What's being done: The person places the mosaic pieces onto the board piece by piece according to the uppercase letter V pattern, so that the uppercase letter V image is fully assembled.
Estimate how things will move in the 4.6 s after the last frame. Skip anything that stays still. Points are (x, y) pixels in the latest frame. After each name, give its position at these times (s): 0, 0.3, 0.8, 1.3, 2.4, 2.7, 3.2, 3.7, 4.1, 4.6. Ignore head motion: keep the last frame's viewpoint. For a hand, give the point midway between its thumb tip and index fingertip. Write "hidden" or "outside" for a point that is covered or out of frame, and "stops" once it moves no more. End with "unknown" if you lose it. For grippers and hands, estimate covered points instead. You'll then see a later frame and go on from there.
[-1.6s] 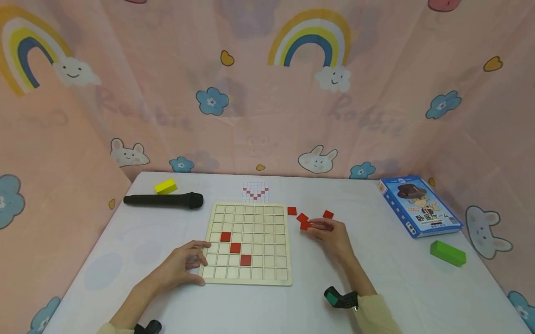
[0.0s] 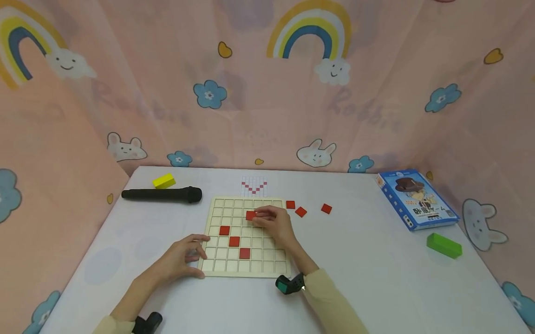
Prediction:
red square mosaic tile: (251, 215) (245, 217) (235, 218) (225, 220) (218, 221) stops
right hand: (262, 215) (256, 216) (246, 217) (236, 219) (229, 219) (229, 218) (227, 217) (228, 217) (242, 210) (296, 207)

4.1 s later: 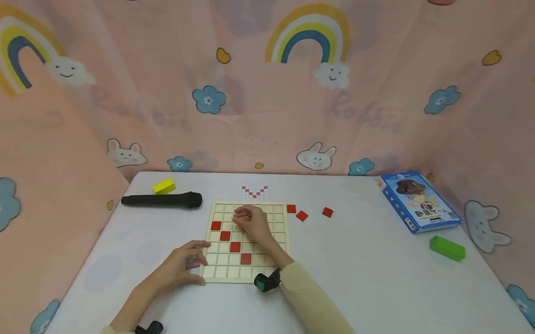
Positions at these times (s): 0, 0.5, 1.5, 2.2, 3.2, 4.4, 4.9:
red square mosaic tile: (327, 212) (327, 212) (327, 211) (331, 210) (324, 225) (278, 239) (267, 245)
right hand: (243, 215) (297, 210) (338, 211) (342, 210) (337, 221) (290, 237) (279, 243)

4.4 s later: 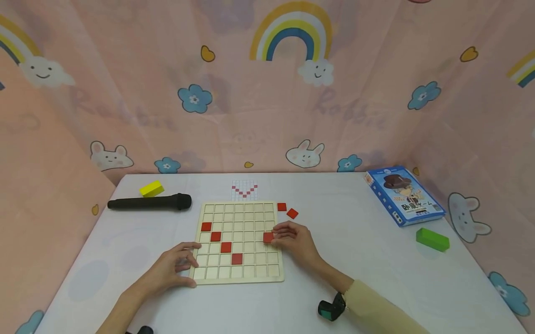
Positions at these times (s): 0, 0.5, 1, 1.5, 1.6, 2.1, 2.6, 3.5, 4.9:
red square mosaic tile: (268, 238) (257, 243) (254, 245) (250, 246) stops
right hand: (280, 235) (269, 241) (265, 242) (261, 244) (260, 244) (261, 243) (266, 241) (306, 220) (308, 210)

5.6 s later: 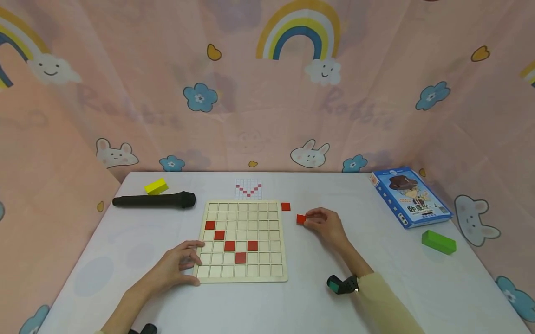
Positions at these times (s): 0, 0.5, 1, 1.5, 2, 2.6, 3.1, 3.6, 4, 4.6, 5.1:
red square mosaic tile: (301, 219) (296, 223) (288, 230) (281, 232) (273, 233) (266, 234) stops
red square mosaic tile: (285, 207) (285, 207) (285, 207) (285, 207) (285, 207) (285, 207) (285, 207) (285, 207) (285, 206) (290, 211) (290, 219)
right hand: (313, 217) (309, 221) (301, 227) (293, 231) (285, 231) (277, 232) (278, 230) (304, 209) (296, 204) (300, 209) (301, 217)

